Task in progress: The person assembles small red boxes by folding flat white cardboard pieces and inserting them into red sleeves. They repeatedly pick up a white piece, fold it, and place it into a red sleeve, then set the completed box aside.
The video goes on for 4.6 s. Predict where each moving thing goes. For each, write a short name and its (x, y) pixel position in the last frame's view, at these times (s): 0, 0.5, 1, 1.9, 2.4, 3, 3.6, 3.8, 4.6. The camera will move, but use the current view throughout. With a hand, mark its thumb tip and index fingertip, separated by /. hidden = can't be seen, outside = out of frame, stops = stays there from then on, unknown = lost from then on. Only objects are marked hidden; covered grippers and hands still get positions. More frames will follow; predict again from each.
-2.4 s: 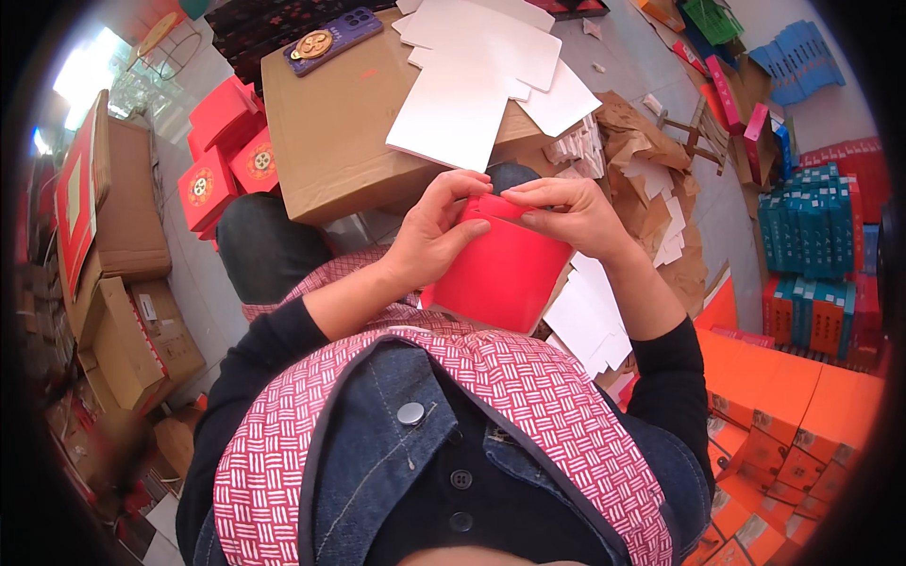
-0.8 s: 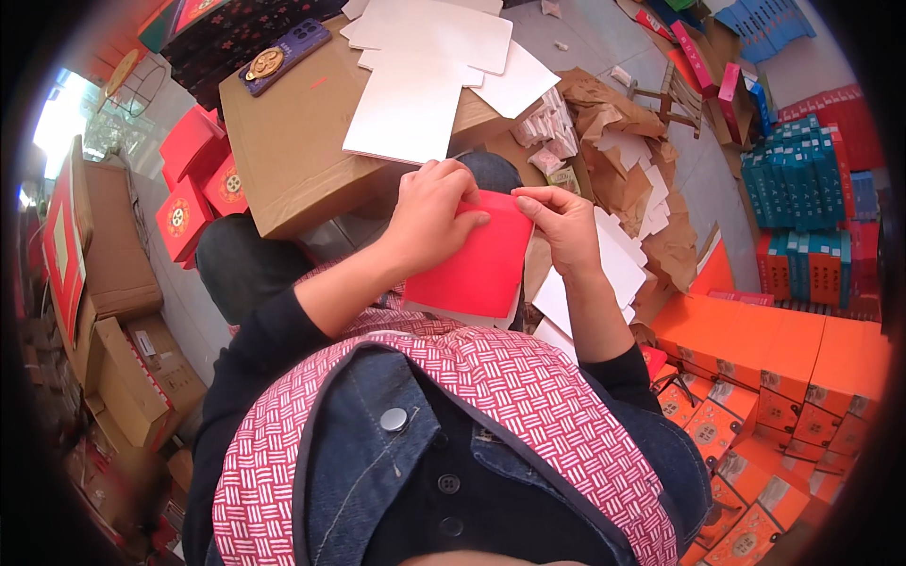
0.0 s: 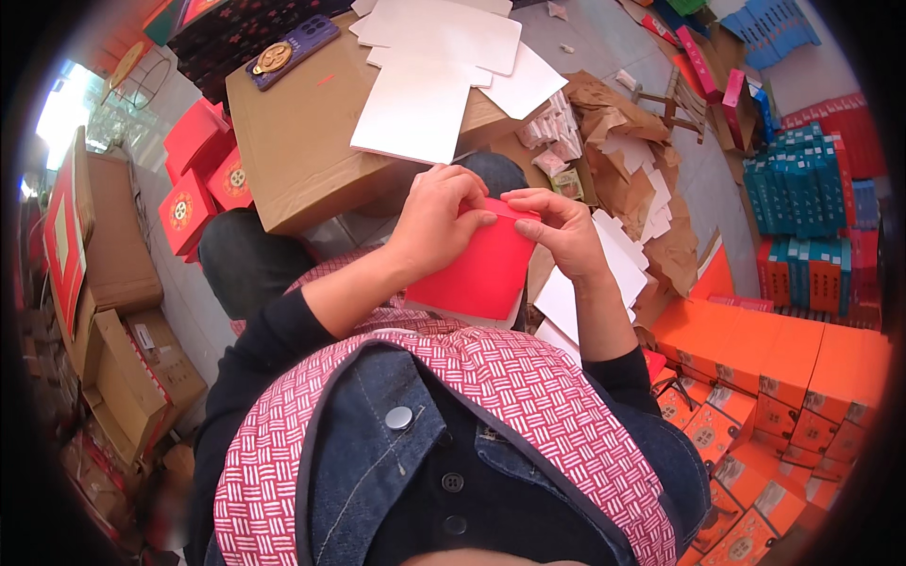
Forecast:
small red cardboard box: (478, 263) (468, 261) (470, 258) (468, 256) (468, 259) (465, 254) (464, 261) (457, 257) (435, 177)
left hand: (483, 218)/(474, 207) (465, 232)/(468, 194) (459, 209)/(454, 174) (447, 213)/(445, 196) (446, 216)/(447, 205) (433, 207)/(437, 198) (429, 211)/(427, 206) (443, 215)/(438, 204) (398, 138)/(404, 88)
right hand: (520, 225)/(514, 205) (508, 218)/(507, 207) (508, 212)/(506, 206) (491, 211)/(463, 191) (492, 213)/(462, 193) (499, 228)/(491, 184) (501, 241)/(517, 209) (488, 240)/(508, 195) (537, 133)/(538, 101)

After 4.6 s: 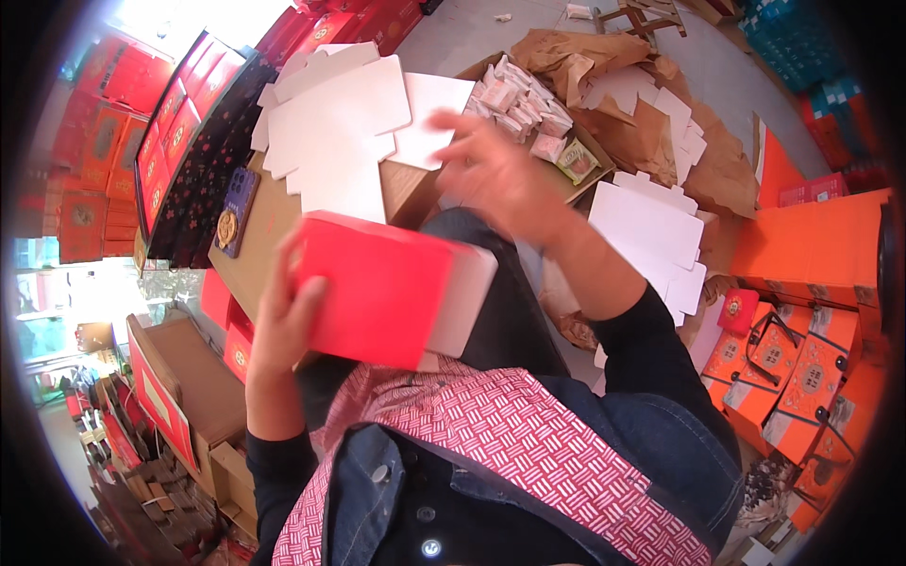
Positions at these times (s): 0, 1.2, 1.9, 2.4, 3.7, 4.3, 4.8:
small red cardboard box: (377, 291) (314, 243) (285, 294) (260, 280) (465, 332) (461, 339) (473, 342)
small white wrapped packet: hidden (569, 101) (235, 326) hidden hidden hidden hidden
left hand: (321, 283)/(304, 230) (278, 264)/(277, 244) (258, 330)/(256, 300) (248, 335)/(234, 311) (430, 300)/(432, 287) (447, 310)/(431, 291) (450, 324)/(422, 286)
right hand: (451, 183)/(440, 141) (574, 101)/(573, 92) (209, 308)/(203, 272) (271, 266)/(270, 184) (489, 267)/(483, 271) (461, 311)/(432, 277) (473, 304)/(436, 279)

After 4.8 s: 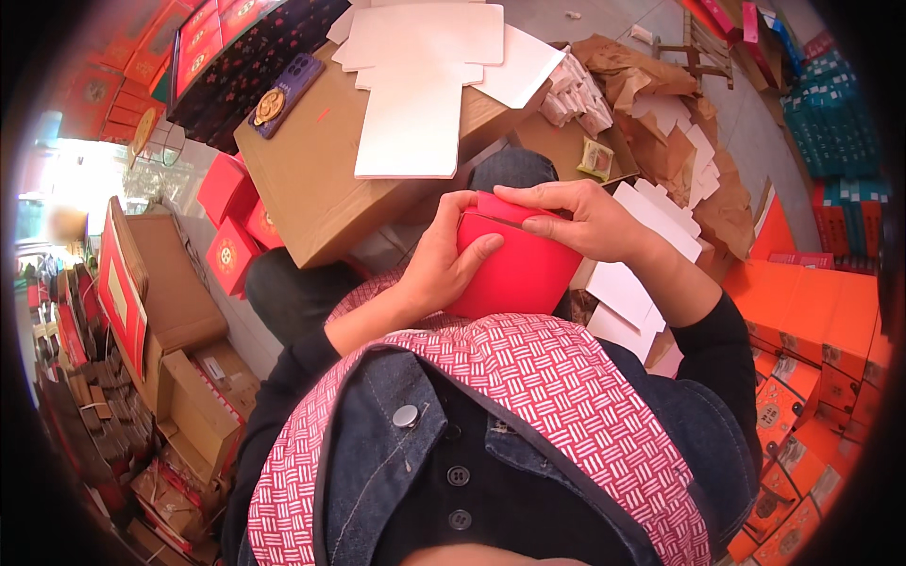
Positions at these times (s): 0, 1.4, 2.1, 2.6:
left hand: (497, 239)/(477, 199) (480, 207)/(475, 187) (482, 209)/(483, 205) (505, 238)/(499, 212)
right hand: (528, 224)/(501, 192) (532, 213)/(510, 195) (569, 225)/(559, 207) (562, 221)/(558, 208)

